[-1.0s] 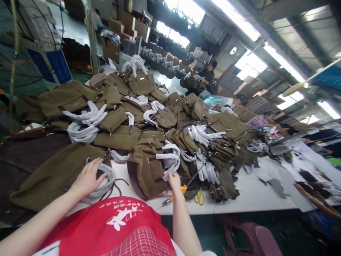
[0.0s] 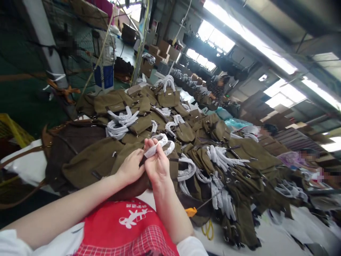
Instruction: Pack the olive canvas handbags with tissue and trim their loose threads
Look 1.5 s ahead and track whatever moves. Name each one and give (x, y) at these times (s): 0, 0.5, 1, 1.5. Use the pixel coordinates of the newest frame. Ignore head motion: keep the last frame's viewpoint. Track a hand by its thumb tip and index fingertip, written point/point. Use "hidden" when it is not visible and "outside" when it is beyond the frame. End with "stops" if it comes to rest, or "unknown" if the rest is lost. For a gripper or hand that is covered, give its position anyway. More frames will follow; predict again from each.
olive canvas handbag with wrapped handles: (129, 171) (117, 171) (127, 167) (125, 173)
left hand: (146, 161)/(148, 156) (134, 147)/(135, 158) (133, 153)/(130, 166) (134, 157)/(133, 168)
right hand: (160, 142)/(156, 140) (127, 172)/(131, 162) (132, 177)/(133, 170) (137, 179)/(135, 177)

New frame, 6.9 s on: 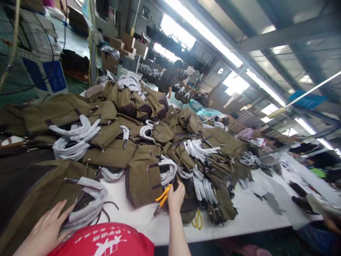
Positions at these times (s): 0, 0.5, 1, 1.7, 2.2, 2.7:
olive canvas handbag with wrapped handles: (145, 178) (129, 179) (89, 167) (88, 207) (88, 210) (91, 207)
left hand: (66, 226)/(74, 207) (78, 219)/(79, 206) (107, 199)/(118, 192) (95, 178)/(91, 196) (97, 180)/(92, 198) (98, 183)/(94, 203)
right hand: (172, 184)/(175, 181) (138, 169)/(139, 167) (121, 160)/(118, 160) (83, 239)/(82, 222) (89, 243)/(82, 234) (102, 218)/(99, 218)

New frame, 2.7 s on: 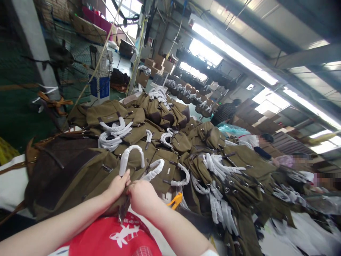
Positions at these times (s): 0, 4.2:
olive canvas handbag with wrapped handles: (123, 188) (77, 162)
left hand: (131, 170)/(126, 185) (94, 181)/(98, 166)

